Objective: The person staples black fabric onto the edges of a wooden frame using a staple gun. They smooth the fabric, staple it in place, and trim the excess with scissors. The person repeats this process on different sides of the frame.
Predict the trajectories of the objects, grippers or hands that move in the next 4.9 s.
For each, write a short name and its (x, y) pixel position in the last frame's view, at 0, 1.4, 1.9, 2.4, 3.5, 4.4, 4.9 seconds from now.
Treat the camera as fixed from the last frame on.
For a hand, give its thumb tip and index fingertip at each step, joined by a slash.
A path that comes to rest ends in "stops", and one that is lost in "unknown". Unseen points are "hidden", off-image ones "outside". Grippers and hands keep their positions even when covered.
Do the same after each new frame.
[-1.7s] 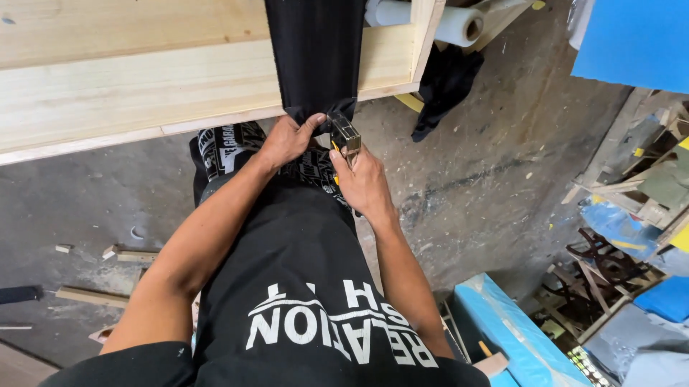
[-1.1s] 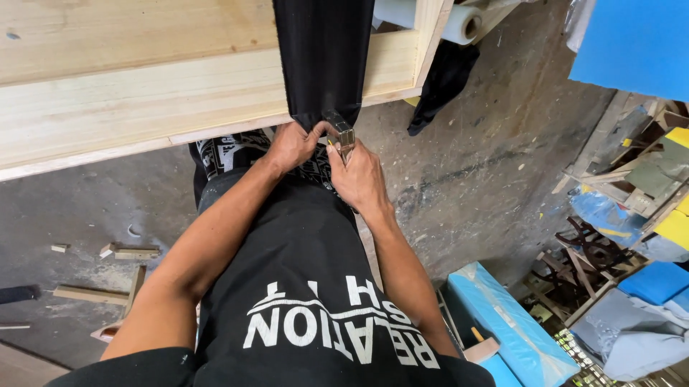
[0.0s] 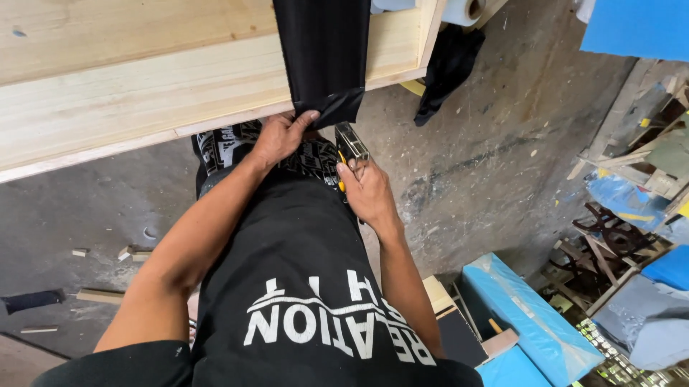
metal staple gun with yellow grip: (351, 148) (331, 123) (362, 159) (377, 149) (353, 116) (363, 112) (379, 145)
black fabric strip: (324, 56) (298, 27) (311, 27) (360, 38) outside outside (343, 17)
left hand: (322, 110)/(312, 128) (315, 118)/(298, 138) (325, 110)/(316, 129) (346, 99)/(333, 96) (347, 102)/(347, 110) (351, 94)/(331, 102) (348, 97)/(331, 97)
right hand: (340, 166)/(350, 173) (321, 138)/(333, 146) (351, 170)/(369, 193) (367, 162)/(385, 185) (344, 127)/(354, 137) (354, 126)/(364, 135) (372, 159)/(385, 174)

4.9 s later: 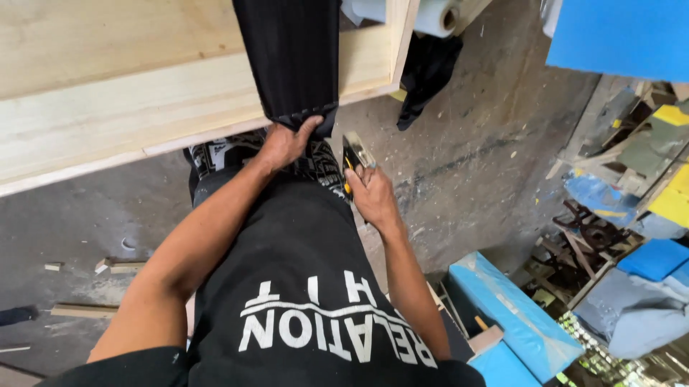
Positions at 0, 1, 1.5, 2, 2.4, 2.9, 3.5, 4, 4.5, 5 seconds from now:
metal staple gun with yellow grip: (355, 158) (334, 139) (331, 141) (361, 149) (408, 149) (463, 122) (404, 127) outside outside outside
black fabric strip: (292, 60) (254, 103) (269, 100) (279, 94) (339, 37) stops
left hand: (323, 111)/(306, 110) (315, 116)/(301, 117) (318, 116)/(306, 114) (312, 114)/(305, 109) (275, 146)/(252, 134) (367, 8)/outside (370, 132)/(351, 96) outside outside (161, 133)/(170, 149)
right hand: (348, 172)/(362, 186) (328, 154)/(339, 160) (327, 148)/(335, 155) (353, 153)/(354, 169) (402, 149)/(405, 159) (451, 132)/(453, 131) (408, 117)/(399, 115) outside unknown

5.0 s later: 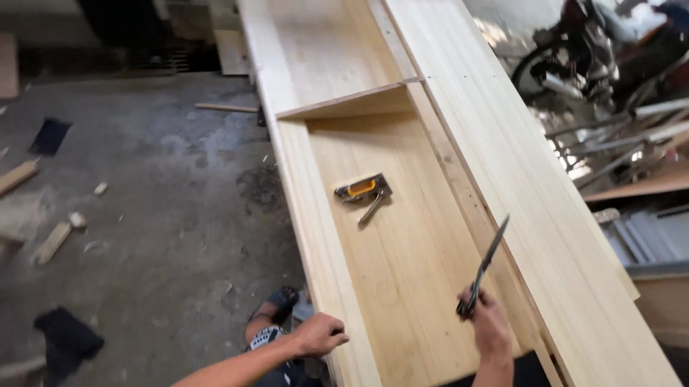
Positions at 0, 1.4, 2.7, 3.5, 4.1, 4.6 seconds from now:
black scissors: (481, 274) outside outside outside outside outside
left hand: (349, 337)/(333, 340) outside outside outside outside outside
right hand: (465, 292)/(463, 291) outside outside outside outside outside

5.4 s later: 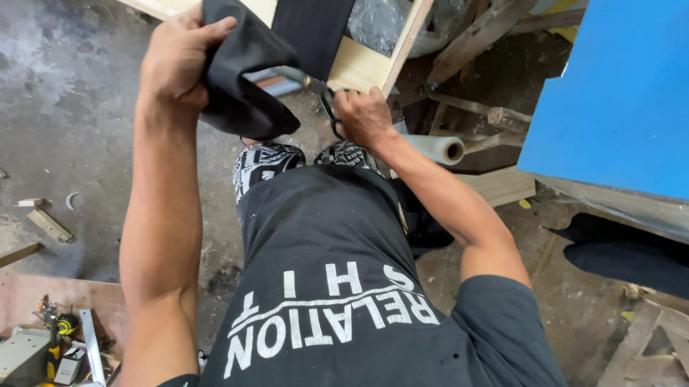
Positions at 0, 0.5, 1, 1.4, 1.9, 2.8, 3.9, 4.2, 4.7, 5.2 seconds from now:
black scissors: (312, 84) (319, 136) (208, 78) outside outside outside stops
long black fabric strip: (242, 75) (120, 201) outside outside outside outside outside outside outside outside
left hand: (234, 21)/(236, 14) (21, 225)/(10, 215) outside outside outside outside outside outside outside outside
right hand: (329, 120)/(346, 105) (328, 175)/(348, 159) (206, 125)/(225, 123) (28, 8)/(46, 19) outside outside outside outside outside outside

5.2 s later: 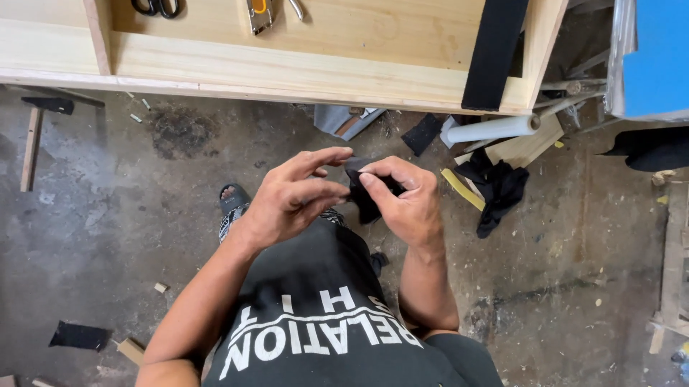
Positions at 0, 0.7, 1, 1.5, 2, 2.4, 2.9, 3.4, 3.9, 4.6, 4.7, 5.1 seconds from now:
long black fabric strip: (366, 191) (357, 181) (363, 177) (366, 167) (367, 157) (337, 202) (329, 217) (325, 219) (325, 218) (347, 208) (351, 208) (370, 191)
left hand: (341, 192)/(344, 194) (347, 162)/(341, 164) (343, 158)/(334, 160) (342, 157)/(337, 130) (338, 158)/(339, 153) (303, 244)/(304, 246) (307, 243)/(308, 241) (302, 241)/(292, 249) (302, 247)/(289, 252) (322, 240)/(322, 235) (325, 236)/(324, 234) (342, 205)/(342, 205)
right hand: (365, 173)/(360, 174) (414, 175)/(385, 153) (392, 183)/(402, 162) (406, 167)/(425, 148) (398, 175)/(408, 169) (358, 259)/(360, 260) (363, 258)/(364, 257) (359, 252)/(360, 261) (359, 254)/(362, 259) (368, 244)/(369, 239) (373, 240)/(372, 238) (401, 186)/(400, 190)

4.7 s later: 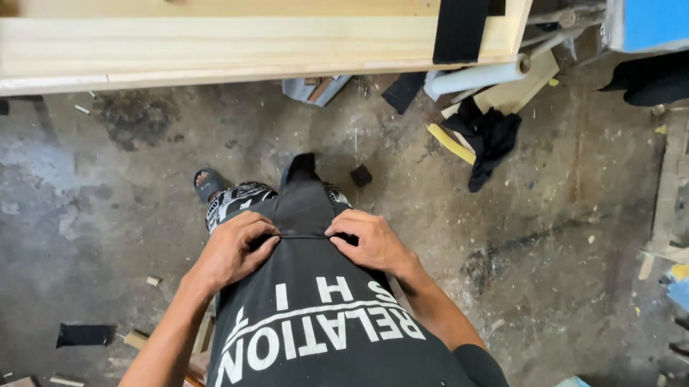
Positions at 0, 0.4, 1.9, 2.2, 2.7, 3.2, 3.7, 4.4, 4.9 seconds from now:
long black fabric strip: (303, 204) (312, 190) outside outside outside outside outside outside outside
left hand: (277, 238)/(275, 235) (282, 210)/(282, 210) outside outside outside outside outside outside outside
right hand: (329, 237)/(329, 235) (347, 181)/(347, 185) outside outside outside outside outside outside outside

